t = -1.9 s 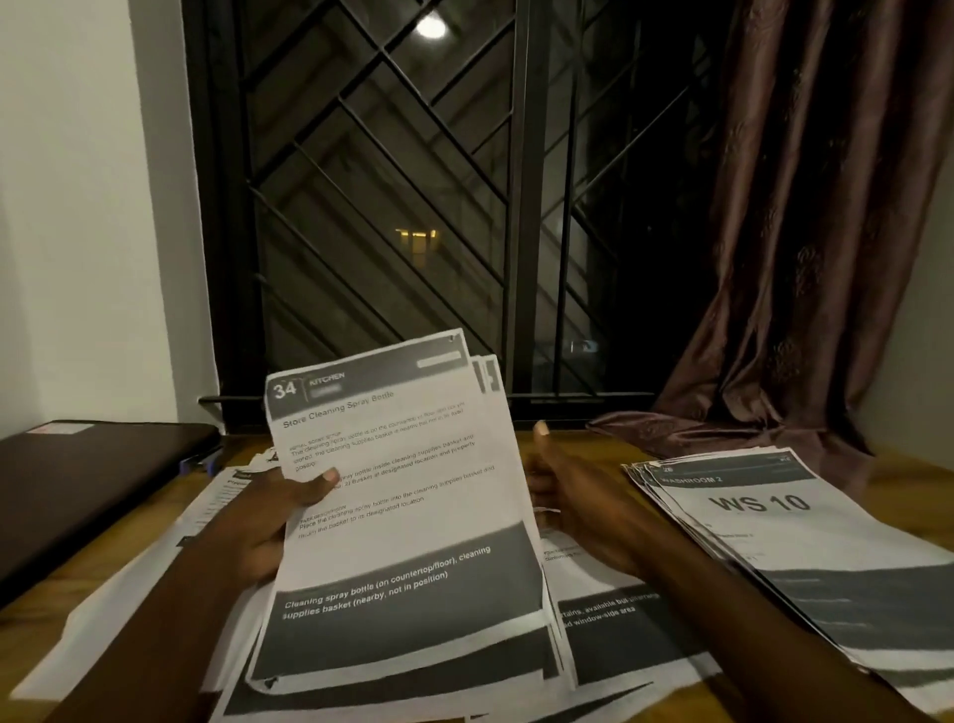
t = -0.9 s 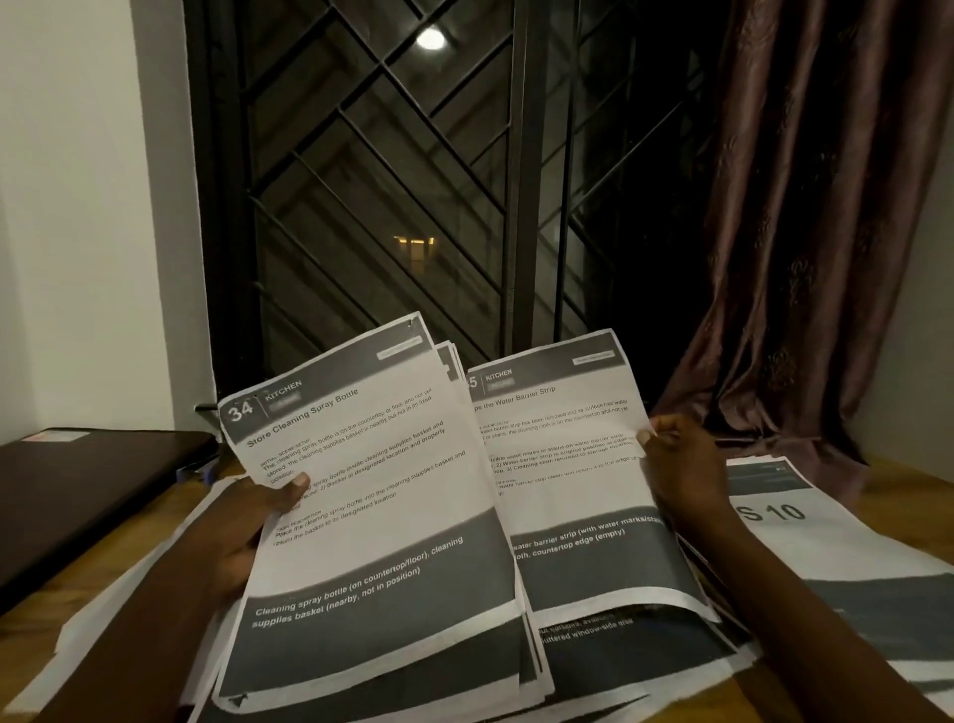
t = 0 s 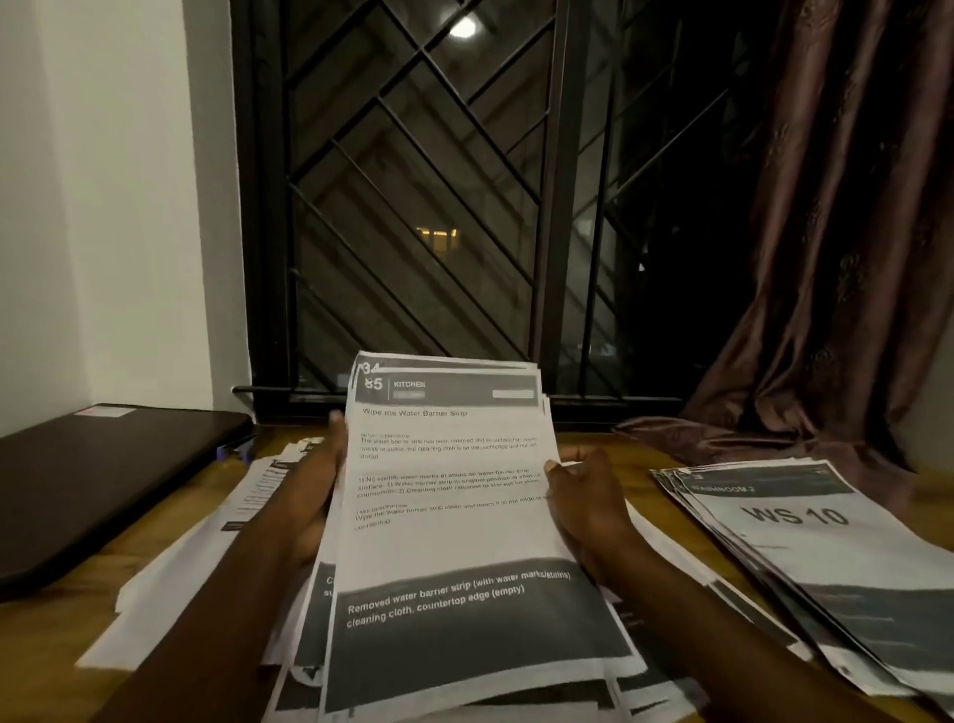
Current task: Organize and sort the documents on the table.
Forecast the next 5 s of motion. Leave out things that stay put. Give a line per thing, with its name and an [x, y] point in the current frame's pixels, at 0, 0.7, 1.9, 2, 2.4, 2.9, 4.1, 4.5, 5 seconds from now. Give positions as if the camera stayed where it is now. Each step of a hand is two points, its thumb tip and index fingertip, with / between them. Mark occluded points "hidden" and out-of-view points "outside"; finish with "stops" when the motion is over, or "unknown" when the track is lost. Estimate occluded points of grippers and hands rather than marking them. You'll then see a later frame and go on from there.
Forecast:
stack of printed sheets with Kitchen 34 page: [316, 596] [438, 517] [446, 517] [441, 518] [421, 511] [436, 516] [409, 515] [415, 529] [454, 534]
Kitchen 85 sheet: [459, 529] [431, 510] [439, 509] [433, 507] [415, 500] [431, 513] [409, 505] [423, 529] hidden
Living Room 732 sheet: hidden [627, 507] [601, 513] [626, 513] [640, 479] [632, 565] [638, 602] stops
Kitchen 2641 sheet: hidden hidden hidden hidden hidden hidden [636, 460] [605, 452] [460, 526]
left hand: [359, 415]/[403, 427] [359, 464]/[371, 438] [385, 473]/[394, 442] [372, 468]/[385, 441] [346, 452]/[348, 442] [371, 469]/[391, 438] [349, 474]/[363, 444] [357, 450]/[365, 461] [389, 424]/[410, 433]
right hand: [551, 455]/[555, 457] [622, 421]/[608, 423] [552, 466]/[549, 463] [587, 441]/[584, 452] [682, 413]/[673, 427] [611, 511]/[641, 495] [703, 397]/[706, 402] [643, 396]/[654, 408] [544, 452]/[544, 457]

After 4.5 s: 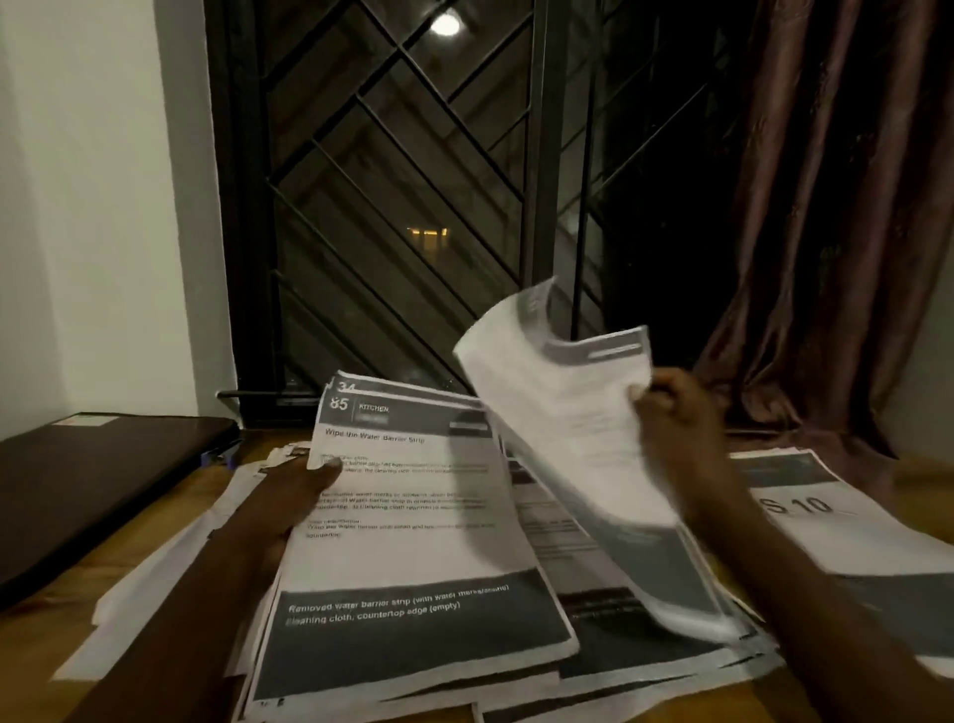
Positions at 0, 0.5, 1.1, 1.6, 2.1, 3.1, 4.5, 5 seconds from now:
stack of printed sheets with Kitchen 34 page: [402, 529] [440, 533] [413, 363] [359, 350] [421, 366] [637, 422] [605, 455] [513, 484]
Kitchen 2641 sheet: [589, 447] [446, 526] [431, 518] [386, 506] [419, 527] [387, 507] hidden hidden
Living Room 2933 sheet: hidden hidden [589, 528] [620, 536] [621, 608] stops
left hand: [342, 452]/[351, 463] [371, 425]/[394, 434] [369, 462]/[371, 450] [315, 461]/[319, 460] [367, 479]/[384, 444] [318, 465]/[325, 458] unknown
right hand: [626, 390]/[636, 402] [530, 449]/[529, 454] [563, 431]/[580, 450] [635, 441]/[634, 454] [516, 448]/[496, 453] [713, 381]/[712, 391] [655, 433]/[646, 426] [560, 454]/[563, 444]

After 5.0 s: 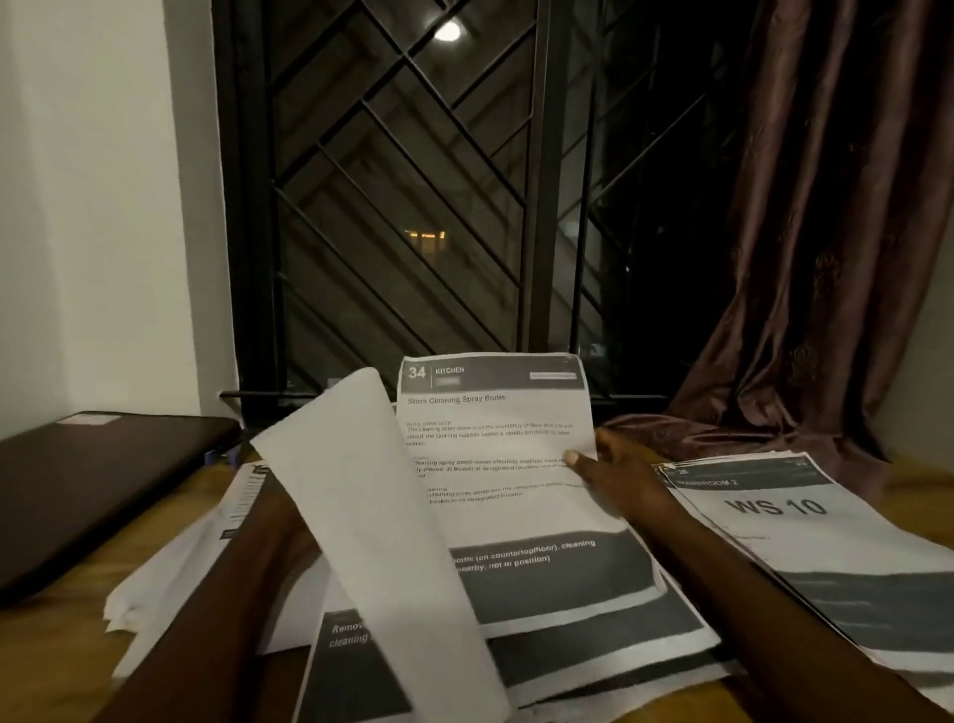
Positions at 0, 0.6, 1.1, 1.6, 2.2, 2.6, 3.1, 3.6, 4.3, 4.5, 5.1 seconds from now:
stack of printed sheets with Kitchen 34 page: [514, 484] [569, 477] [597, 432] [445, 545] [608, 490] [553, 545] [581, 539] [592, 529] [577, 523] stops
Kitchen 85 sheet: hidden [431, 538] [431, 546] [288, 662] hidden hidden hidden hidden hidden hidden hidden
stack of white sheets with thin dark stripes: [201, 559] [201, 559] [201, 559] [201, 559] [201, 559] [201, 559] [201, 559] [201, 559] [306, 543] [320, 554] [270, 324]
right hand: [561, 456]/[563, 446] [602, 439]/[591, 433] [603, 408]/[601, 404] [493, 470]/[512, 451] [616, 456]/[615, 450] [572, 483]/[602, 462] [606, 505]/[599, 490] [629, 495]/[641, 453] [376, 492]/[406, 475] [395, 510]/[418, 484] [368, 300]/[396, 260]

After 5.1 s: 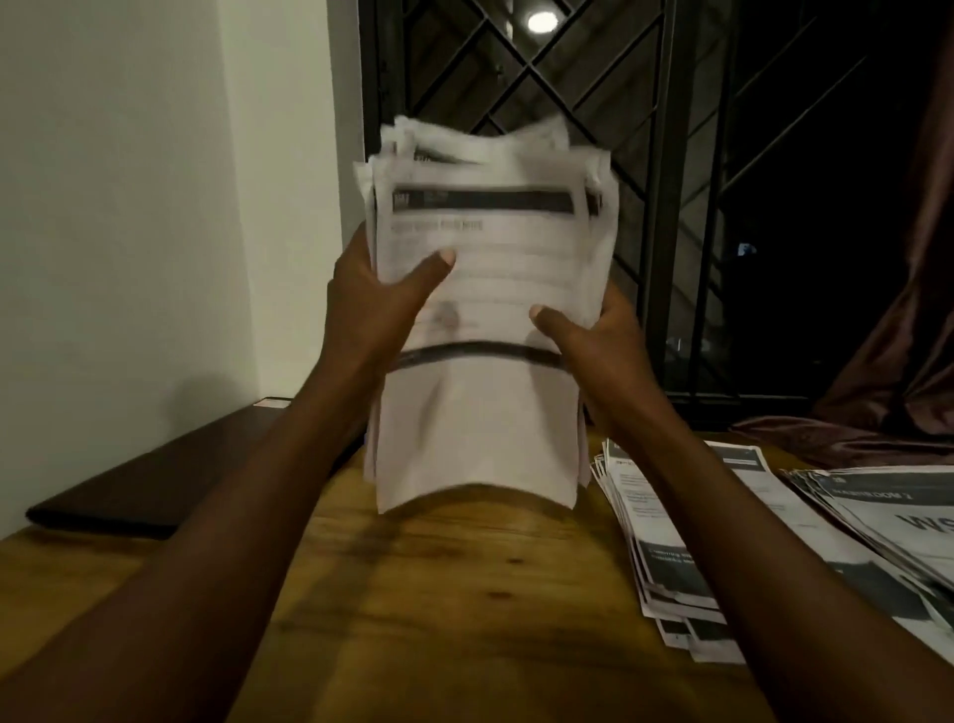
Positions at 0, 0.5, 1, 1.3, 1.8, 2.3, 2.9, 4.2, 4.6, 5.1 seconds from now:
stack of white sheets with thin dark stripes: [480, 328] [455, 394] [429, 498] [430, 514] [434, 524] [427, 514] [428, 517] [421, 522] stops
left hand: [451, 250]/[421, 223] [404, 287]/[390, 269] [376, 417]/[386, 409] [369, 445]/[382, 433] [368, 464]/[370, 454] [374, 464]/[372, 449] [361, 466]/[373, 451] [361, 464]/[367, 447] [375, 469]/[375, 445] [370, 475]/[377, 444]
right hand: [535, 304]/[554, 267] [511, 314]/[524, 286] [496, 433]/[485, 426] [498, 456]/[495, 434] [511, 462]/[511, 453] [520, 436]/[527, 453] [514, 440]/[544, 417] [499, 439]/[507, 417] [497, 450]/[501, 440] [498, 437]/[517, 406]

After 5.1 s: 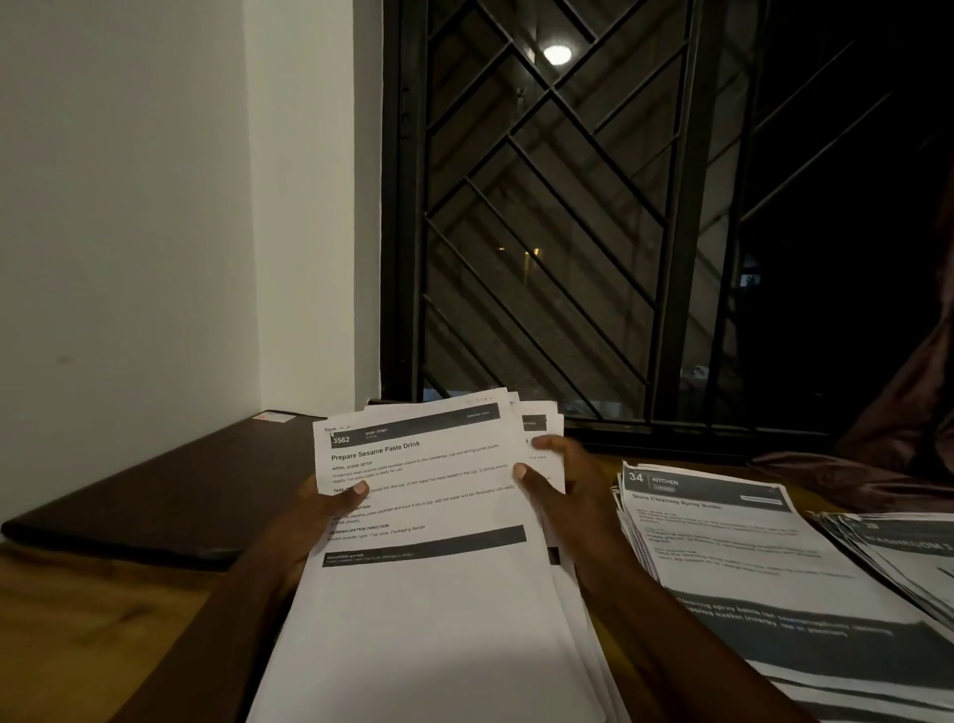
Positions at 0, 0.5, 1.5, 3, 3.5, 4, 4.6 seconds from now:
stack of white sheets with thin dark stripes: [429, 559] [432, 553] [306, 465] [400, 538] [401, 531] stops
white sheet with thin dark stripes: hidden [549, 442] [619, 478] [584, 639] stops
left hand: [377, 505]/[383, 468] [379, 503]/[391, 465] [277, 441]/[281, 427] [336, 482]/[353, 455] [337, 490]/[349, 452] [344, 487]/[362, 455] [346, 488]/[356, 459]
right hand: [514, 467]/[535, 435] [514, 473]/[517, 466] [686, 413]/[699, 412] [492, 478]/[500, 468] [534, 449]/[548, 423] [511, 462]/[513, 466] [509, 462]/[506, 460]

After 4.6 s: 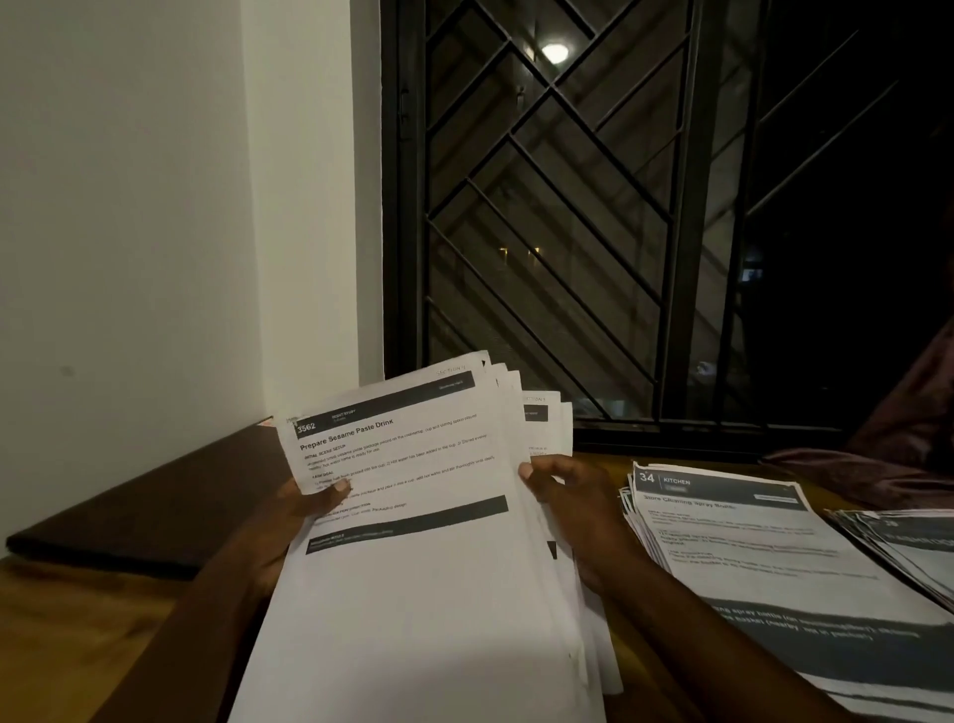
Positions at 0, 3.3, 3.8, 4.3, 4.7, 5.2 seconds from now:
stack of white sheets with thin dark stripes: [417, 540] hidden hidden [421, 518] [426, 515] [347, 470]
white sheet with thin dark stripes: [549, 440] [492, 568] [604, 637] stops
white sheet with thin dark stripes: hidden hidden hidden [543, 441] [551, 431] [597, 503]
right hand: [519, 465]/[516, 464] [556, 518]/[579, 491] [557, 453]/[562, 460] [537, 455]/[517, 450] [545, 445]/[549, 432] [698, 458]/[697, 455]

